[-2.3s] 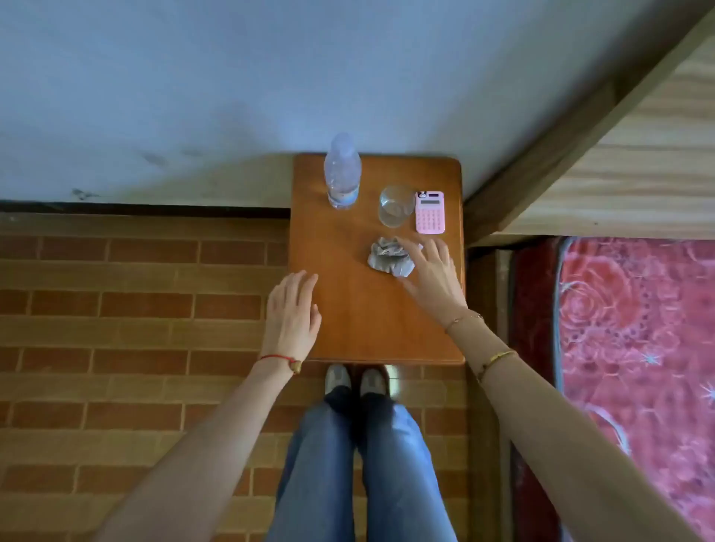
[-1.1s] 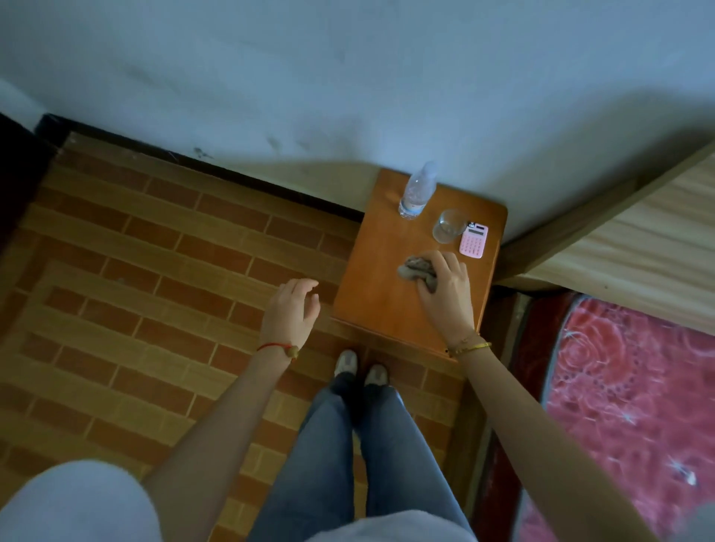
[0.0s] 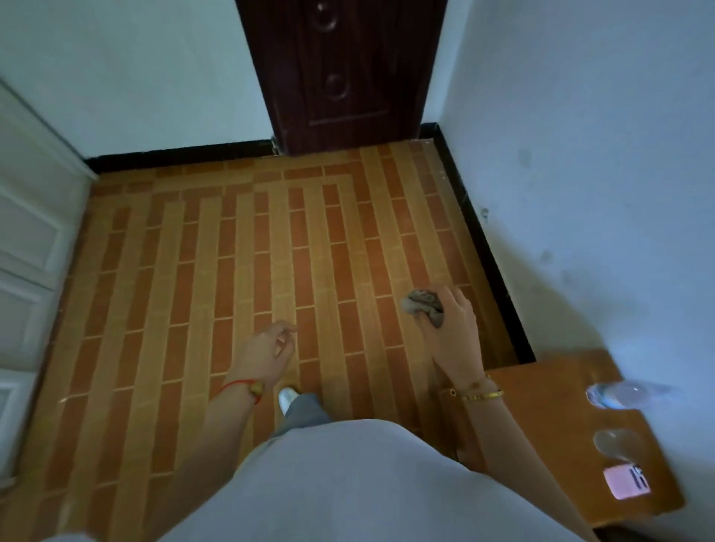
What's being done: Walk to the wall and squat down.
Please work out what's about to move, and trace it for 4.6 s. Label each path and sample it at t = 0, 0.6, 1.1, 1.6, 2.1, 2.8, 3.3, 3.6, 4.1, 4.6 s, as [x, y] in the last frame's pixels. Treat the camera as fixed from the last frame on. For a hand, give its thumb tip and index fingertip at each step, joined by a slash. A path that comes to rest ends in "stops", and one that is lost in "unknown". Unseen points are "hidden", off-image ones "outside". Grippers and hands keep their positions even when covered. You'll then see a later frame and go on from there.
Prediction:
crumpled gray cloth: [423, 305] [201, 228] [100, 165] [19, 93] outside outside outside [42, 67] [103, 142] [120, 173]
left hand: [288, 340]/[295, 331] [85, 317]/[97, 308] [1, 251]/[11, 247] outside outside outside outside outside [63, 155]/[68, 155] [97, 188]/[100, 187]
right hand: [418, 311]/[419, 293] [193, 232]/[191, 215] [88, 166]/[90, 154] [9, 94]/[6, 83] outside outside outside [40, 68]/[40, 61] [101, 143]/[103, 139] [120, 173]/[120, 169]

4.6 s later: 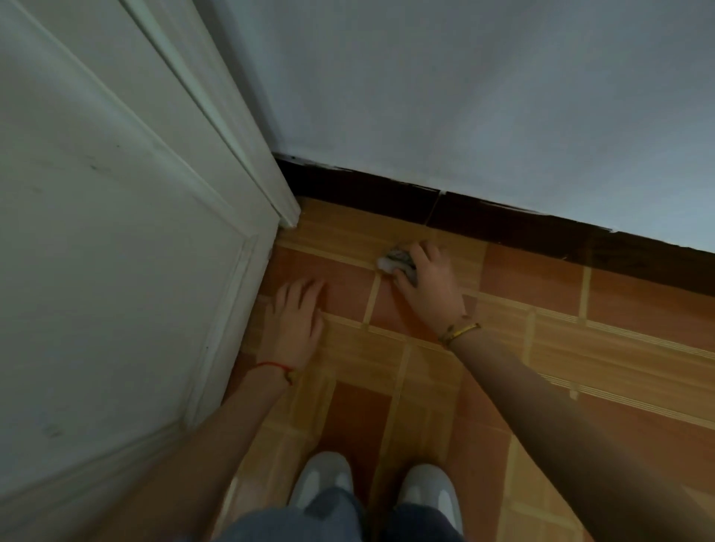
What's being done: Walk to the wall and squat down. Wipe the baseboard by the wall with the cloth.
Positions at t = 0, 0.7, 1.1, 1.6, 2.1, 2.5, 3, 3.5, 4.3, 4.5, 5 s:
crumpled gray cloth: [397, 264] [308, 275] [317, 254] [357, 214] [376, 205] [382, 208] [361, 200] [348, 195] [334, 194] [361, 199] [370, 198]
left hand: [317, 310]/[318, 287] [309, 320]/[303, 290] [310, 319]/[303, 288] [309, 319]/[303, 288] [310, 319]/[303, 288] [309, 319]/[304, 288] [312, 298]/[307, 269] stops
right hand: [400, 271]/[403, 251] [317, 279]/[311, 259] [327, 261]/[324, 240] [361, 204]/[377, 207] [378, 198]/[399, 207] [376, 209]/[403, 203] [367, 210]/[376, 189] [348, 196]/[369, 190] [342, 201]/[353, 200] [363, 204]/[375, 205] [372, 210]/[385, 209]

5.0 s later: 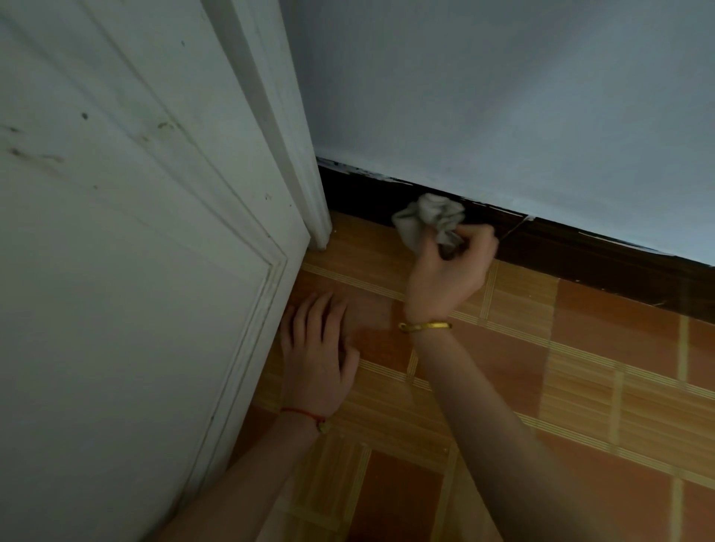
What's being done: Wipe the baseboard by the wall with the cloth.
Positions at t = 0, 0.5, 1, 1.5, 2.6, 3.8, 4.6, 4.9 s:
crumpled gray cloth: [429, 220] [405, 216] [403, 219] [483, 239] [372, 211] [457, 235] [429, 247] [440, 252]
right hand: [430, 235]/[449, 235] [412, 234]/[424, 229] [408, 240]/[419, 234] [481, 248]/[496, 254] [379, 229]/[387, 223] [463, 246]/[475, 247] [434, 259]/[448, 244] [438, 258]/[464, 241]

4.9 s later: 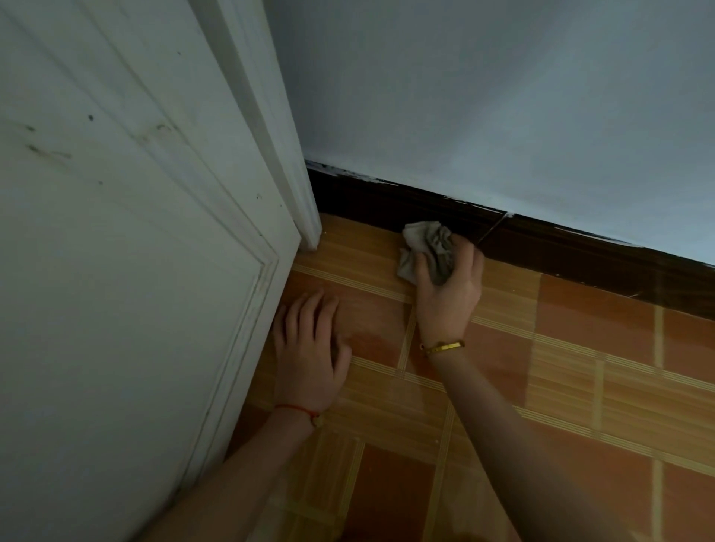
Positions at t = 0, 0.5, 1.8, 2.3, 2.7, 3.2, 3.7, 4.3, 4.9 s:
crumpled gray cloth: [426, 249] [415, 265] [364, 240] [380, 243] [458, 263] [455, 260] [460, 237] [488, 239] [470, 238]
left hand: [337, 336]/[331, 301] [338, 336]/[331, 300] [338, 337]/[331, 301] [337, 335]/[331, 300] [338, 335]/[331, 300] [338, 336]/[330, 302] [363, 330]/[350, 292] [374, 330]/[366, 294] [375, 328]/[366, 292]
right hand: [424, 255]/[448, 238] [410, 276]/[422, 243] [367, 253]/[379, 232] [376, 253]/[393, 238] [455, 268]/[475, 260] [454, 267]/[473, 255] [464, 239]/[483, 234] [481, 245]/[504, 239] [463, 247]/[483, 239]

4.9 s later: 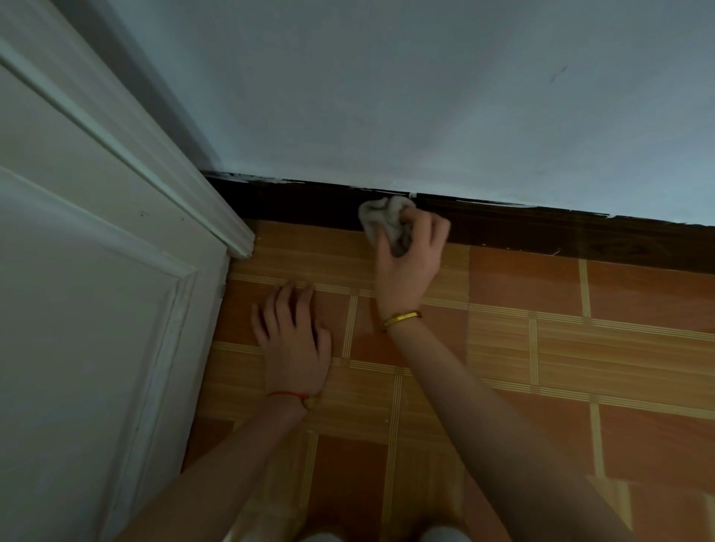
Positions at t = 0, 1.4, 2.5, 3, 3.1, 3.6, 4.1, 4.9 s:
crumpled gray cloth: [385, 221] [414, 248] [425, 247] [481, 235] [453, 230] [474, 231] [453, 224] [520, 239]
left hand: [316, 321]/[305, 289] [315, 321]/[305, 288] [316, 322]/[305, 290] [361, 323]/[354, 286] stops
right hand: [381, 230]/[396, 220] [414, 258]/[429, 243] [428, 252]/[442, 241] [481, 236]/[500, 233] [450, 233]/[468, 228] [472, 230]/[491, 229] [456, 225]/[475, 220] [522, 240]/[540, 237]

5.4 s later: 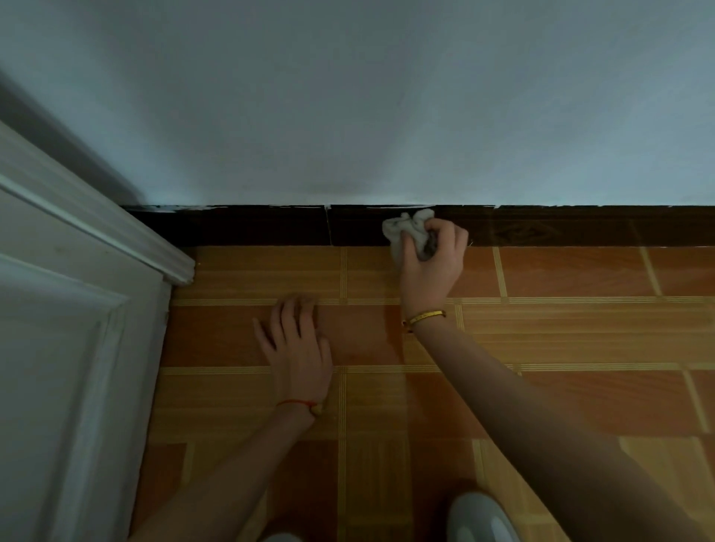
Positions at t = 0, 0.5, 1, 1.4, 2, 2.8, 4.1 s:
crumpled gray cloth: [408, 232] [393, 238] [467, 236] [428, 252] [402, 256] [462, 239] [450, 233]
left hand: [316, 337]/[307, 303] [353, 347]/[345, 313] stops
right hand: [410, 234]/[424, 227] [397, 244]/[408, 232] [464, 235]/[480, 229] [428, 259]/[438, 244] [405, 265]/[411, 248] [461, 238]/[479, 231] [449, 235]/[465, 226]

